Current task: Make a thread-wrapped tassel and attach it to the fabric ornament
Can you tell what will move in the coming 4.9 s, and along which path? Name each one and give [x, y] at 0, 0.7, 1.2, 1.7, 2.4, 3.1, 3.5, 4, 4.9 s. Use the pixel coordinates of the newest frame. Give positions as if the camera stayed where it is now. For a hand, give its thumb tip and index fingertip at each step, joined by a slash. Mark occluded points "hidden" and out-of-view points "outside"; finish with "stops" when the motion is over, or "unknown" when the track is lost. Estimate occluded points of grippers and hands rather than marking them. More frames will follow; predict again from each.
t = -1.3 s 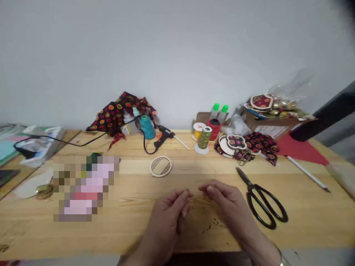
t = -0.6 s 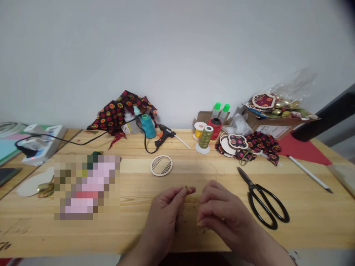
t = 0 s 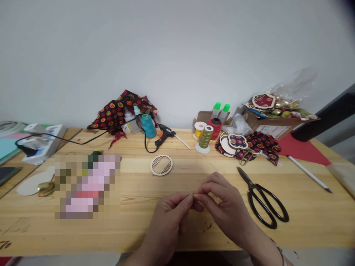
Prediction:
olive-green thread bundle: [194, 196] [196, 198] [196, 197] [197, 197] [196, 196] [186, 200] [183, 188] [175, 182] [182, 185]
left hand: [193, 195]/[199, 208] [196, 196]/[193, 216] [196, 196]/[199, 209] [196, 195]/[200, 205] [200, 202]/[203, 211] unknown
right hand: [198, 192]/[200, 204] [195, 200]/[191, 195] [198, 194]/[201, 200] [200, 186]/[202, 192] [198, 187]/[199, 193] [186, 191]/[175, 178] [191, 189]/[188, 198] [203, 180]/[202, 187] [198, 193]/[196, 208]

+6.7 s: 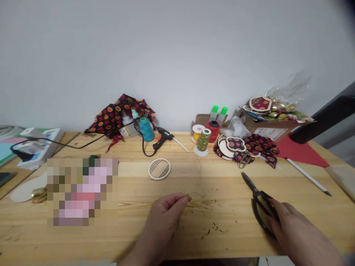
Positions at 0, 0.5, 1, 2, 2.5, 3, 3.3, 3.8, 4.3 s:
black scissors: [261, 202] [244, 211] [216, 225] [250, 212] [261, 207] [260, 202] stops
olive-green thread bundle: hidden hidden [189, 200] [179, 208] [179, 206] [179, 207] [177, 208] [178, 209] [177, 211]

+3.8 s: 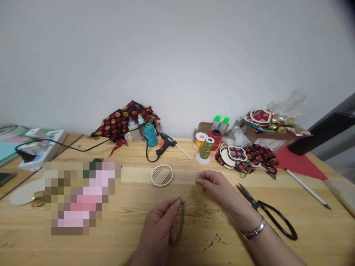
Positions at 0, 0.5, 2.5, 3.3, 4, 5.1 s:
olive-green thread bundle: [182, 217] [181, 219] [182, 204] [198, 203] [192, 199] [198, 202]
left hand: [180, 200]/[184, 204] [179, 200]/[182, 205] [183, 186]/[187, 187] [198, 198]/[199, 205] [192, 195]/[193, 204] [197, 199]/[198, 216]
right hand: [198, 180]/[197, 186] [203, 188]/[200, 193] [238, 238]/[240, 241] [217, 178]/[211, 183] [196, 211]/[190, 198] [204, 206]/[202, 214]

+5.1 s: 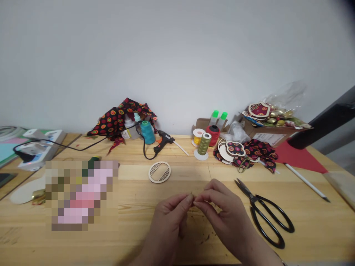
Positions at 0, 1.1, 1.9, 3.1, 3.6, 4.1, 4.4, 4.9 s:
olive-green thread bundle: [193, 197] [197, 209] [200, 202] [197, 201] [198, 201] [199, 202] [201, 203] [189, 202]
left hand: [192, 195]/[193, 211] [200, 204]/[198, 224] [197, 200]/[205, 207] [195, 198]/[203, 215] [195, 197]/[205, 205] [198, 201]/[207, 212] [201, 204]/[207, 212] [195, 200]/[200, 205]
right hand: [199, 201]/[197, 209] [204, 203]/[191, 205] [210, 196]/[208, 207] [199, 199]/[203, 206] [201, 195]/[204, 201] [200, 194]/[203, 201] [199, 193]/[203, 201] [202, 186]/[193, 176]

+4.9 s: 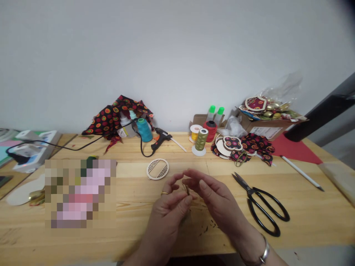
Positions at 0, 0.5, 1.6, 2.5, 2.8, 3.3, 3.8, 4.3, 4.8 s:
olive-green thread bundle: [186, 197] [181, 204] [181, 185] [194, 202] [196, 202] [196, 198] [182, 207] [191, 202] [191, 201]
left hand: [192, 194]/[197, 199] [183, 190]/[184, 194] [156, 177]/[156, 172] [196, 202]/[205, 199] [196, 203]/[204, 198] [194, 199]/[199, 199] [189, 192]/[191, 197] [192, 200]/[197, 201] [195, 202]/[202, 200]
right hand: [199, 181]/[190, 171] [183, 193]/[172, 194] [207, 186]/[207, 195] [196, 203]/[199, 213] [199, 199]/[198, 205] [210, 188]/[205, 185] [257, 203]/[256, 197] [190, 203]/[185, 193] [191, 199]/[193, 204]

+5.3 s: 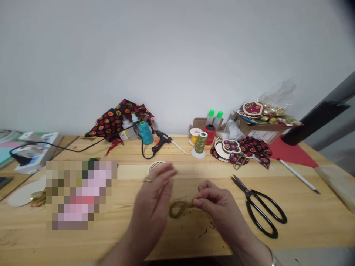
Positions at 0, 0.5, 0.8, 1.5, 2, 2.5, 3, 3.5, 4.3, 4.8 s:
black scissors: [257, 204] [257, 204] [257, 204] [255, 203] [242, 219] [216, 226] [212, 223] [213, 223] [215, 226] [233, 220]
olive-green thread bundle: [180, 208] [192, 202] [191, 207] [188, 221] [188, 221] [189, 220] [188, 222] [188, 222] [185, 220] [188, 217]
left hand: [173, 182]/[179, 174] [195, 201]/[198, 210] [196, 203]/[196, 213] [191, 199]/[189, 207] [189, 198]/[190, 205] [192, 204]/[195, 210] [193, 206]/[196, 217] [193, 206]/[197, 215] [186, 196]/[187, 197] [186, 188]/[185, 197]
right hand: [192, 201]/[194, 203] [190, 199]/[190, 202] [191, 201]/[189, 201] [262, 209]/[258, 200] [243, 235]/[233, 223] [227, 255]/[220, 253] [223, 251]/[217, 254] [223, 249]/[217, 252] [226, 252]/[219, 261] [227, 232]/[231, 236]

